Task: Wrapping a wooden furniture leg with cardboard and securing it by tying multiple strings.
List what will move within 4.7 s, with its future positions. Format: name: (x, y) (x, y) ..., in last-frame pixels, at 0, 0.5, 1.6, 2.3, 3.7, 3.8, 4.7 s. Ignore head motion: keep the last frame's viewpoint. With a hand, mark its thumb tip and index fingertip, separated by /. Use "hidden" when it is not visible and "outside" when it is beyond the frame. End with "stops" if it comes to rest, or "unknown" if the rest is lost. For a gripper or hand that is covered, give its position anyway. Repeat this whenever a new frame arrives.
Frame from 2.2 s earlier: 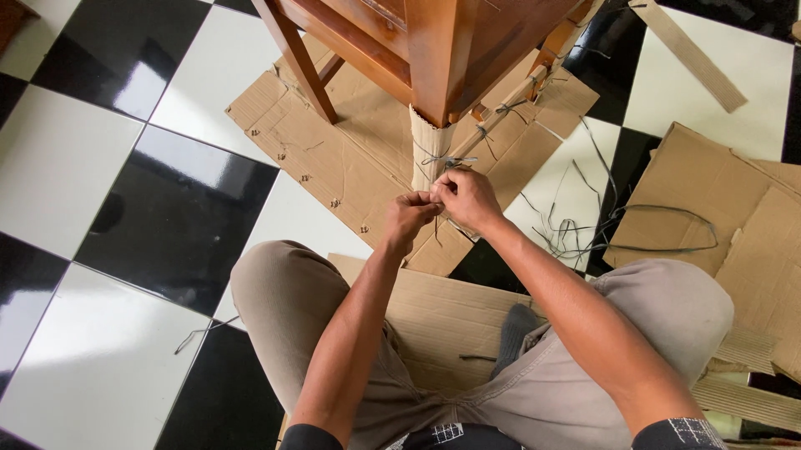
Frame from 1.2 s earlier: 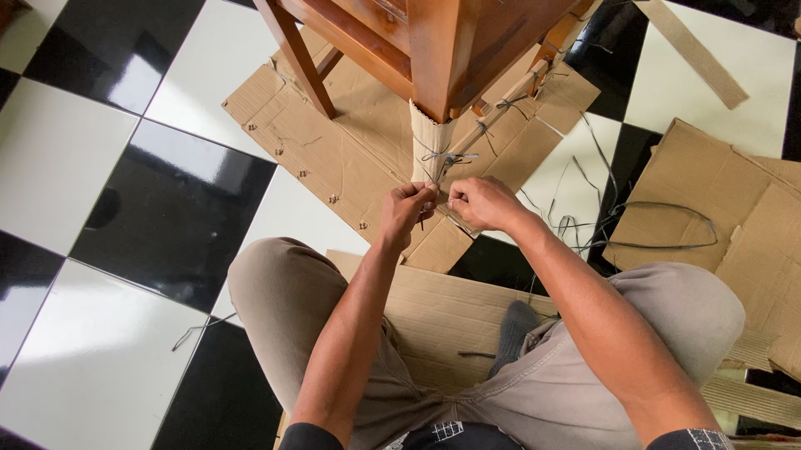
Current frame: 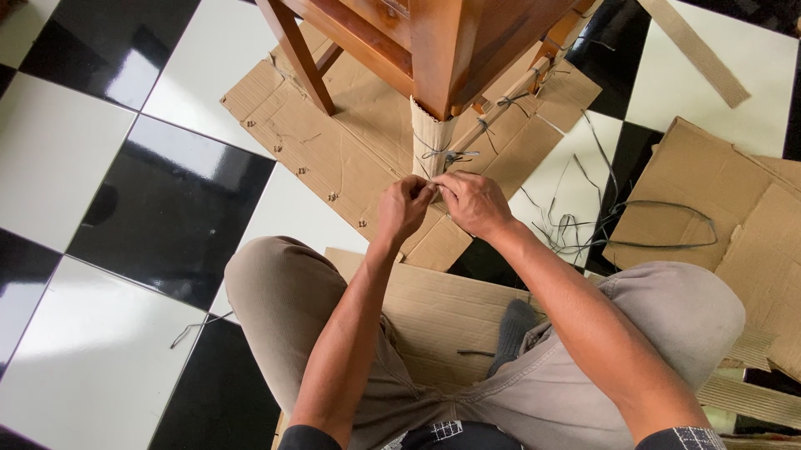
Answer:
dark gray plastic string: (433, 184) (434, 180) (433, 177) (432, 168) (438, 162) (442, 162) (439, 186)
left hand: (431, 190)/(431, 191) (418, 168)/(430, 175) (436, 194)/(439, 179) (417, 176)/(413, 176) (422, 175)/(419, 178) (430, 176)/(427, 180) (443, 191)/(441, 190)
right hand: (444, 187)/(436, 184) (442, 180)/(442, 183) (442, 182)/(442, 189) (450, 173)/(450, 172) (467, 165)/(465, 164) (465, 170)/(465, 167) (440, 175)/(441, 175)

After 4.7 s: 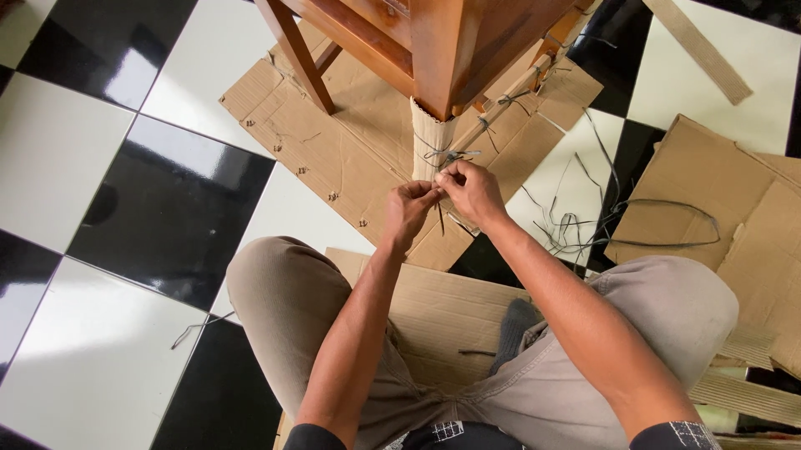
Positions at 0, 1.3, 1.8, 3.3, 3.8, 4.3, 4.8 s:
dark gray plastic string: (438, 189) (435, 170) stops
left hand: (442, 194)/(440, 193) (433, 165)/(433, 173) (432, 166)/(433, 175) (433, 177)/(433, 173) (421, 171)/(425, 169) (411, 162)/(415, 159) (417, 175)/(417, 167)
right hand: (439, 179)/(440, 178) (440, 179)/(438, 177) (444, 174)/(449, 169) (446, 182)/(441, 178) (452, 174)/(450, 170) (457, 173)/(460, 167) (460, 196)/(463, 193)

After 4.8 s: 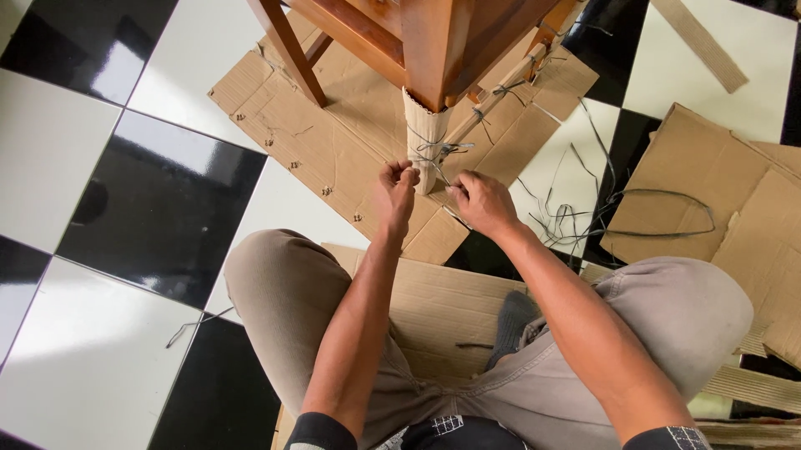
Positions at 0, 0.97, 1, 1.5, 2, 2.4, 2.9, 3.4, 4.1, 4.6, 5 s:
dark gray plastic string: hidden (572, 219) (572, 219) (573, 225) (495, 224) (466, 211) (457, 200) (490, 150) (435, 165) (420, 193) (419, 200)
left hand: (410, 171)/(410, 164) (476, 237)/(475, 233) (476, 237)/(475, 233) (472, 238)/(471, 233) (468, 220)/(470, 218) (453, 194)/(459, 206) (407, 184)/(416, 189) (399, 148)/(401, 137) (400, 170)/(399, 163) (401, 196)/(399, 195) (411, 198)/(410, 197)
right hand: (453, 192)/(456, 189) (539, 244)/(543, 229) (540, 244)/(543, 229) (537, 240)/(536, 227) (475, 214)/(463, 211) (472, 208)/(463, 216) (490, 204)/(486, 209) (500, 161)/(498, 165) (449, 166)/(449, 169) (447, 185)/(440, 186) (433, 204)/(426, 203)

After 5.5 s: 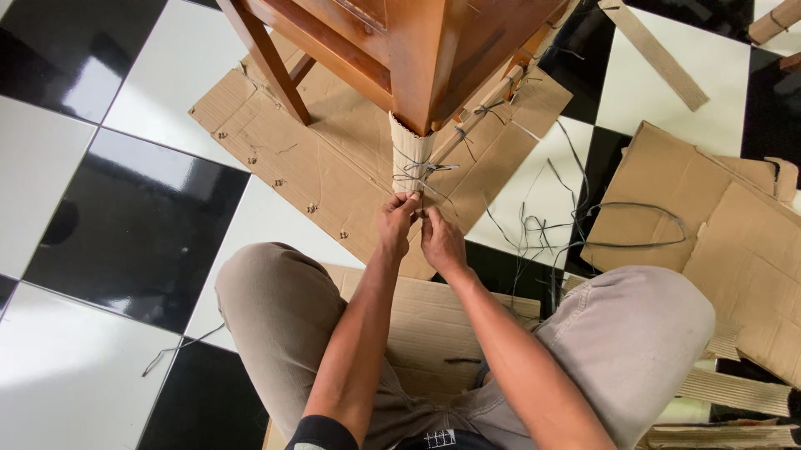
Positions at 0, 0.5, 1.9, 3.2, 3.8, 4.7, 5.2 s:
left hand: (418, 196)/(417, 197) (417, 205)/(416, 208) (416, 221)/(416, 216) (414, 204)/(417, 204) (420, 217)/(418, 202) (409, 208)/(406, 208) (409, 200)/(406, 202)
right hand: (427, 221)/(420, 216) (420, 227)/(417, 226) (422, 208)/(417, 203) (423, 209)/(424, 208) (425, 213)/(421, 208) (439, 204)/(444, 203) (447, 199)/(448, 201)

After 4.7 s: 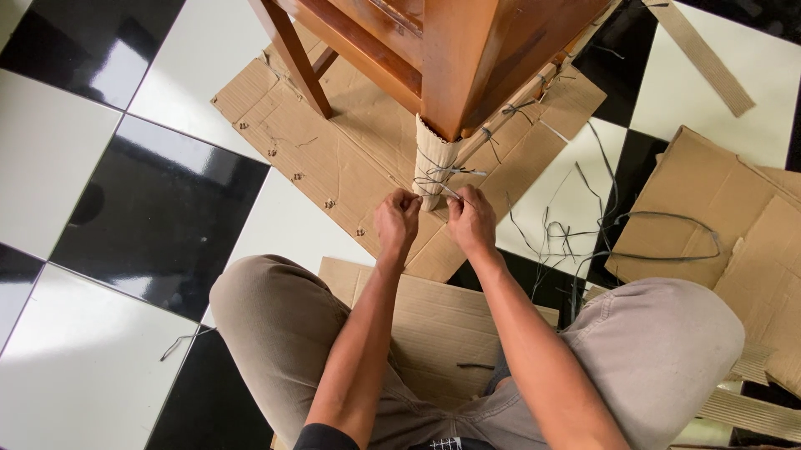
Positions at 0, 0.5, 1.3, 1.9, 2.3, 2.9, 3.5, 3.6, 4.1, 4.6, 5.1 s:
dark gray plastic string: (432, 195) (435, 192) (435, 214) (436, 214) (437, 213) (436, 208) stops
left hand: (420, 203)/(417, 202) (420, 194)/(417, 196) (440, 213)/(436, 214) (435, 225)/(437, 216) (432, 226)/(434, 216) (430, 218)/(434, 208) (417, 199)/(426, 198) (422, 199)/(429, 199) (431, 203)/(433, 205) stops
right hand: (450, 200)/(456, 199) (459, 195)/(460, 196) (435, 223)/(431, 221) (439, 205)/(442, 207) (440, 205)/(441, 206) stops

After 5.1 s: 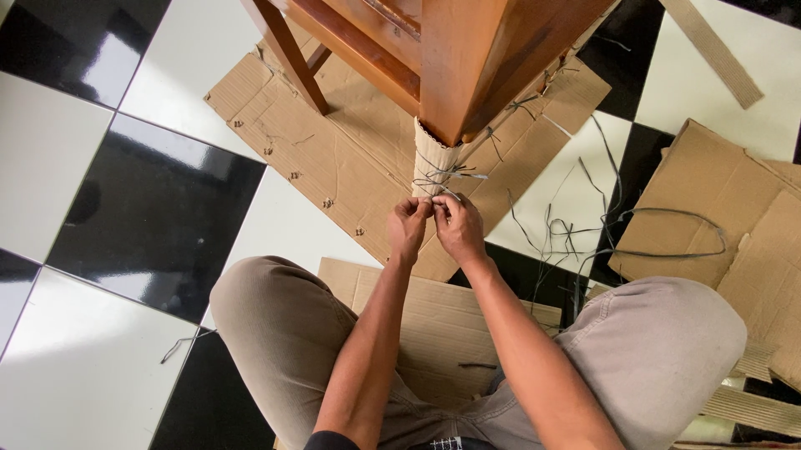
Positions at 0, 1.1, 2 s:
right hand: (438, 208)/(434, 200) (443, 204)/(442, 200) (439, 224)/(444, 226)

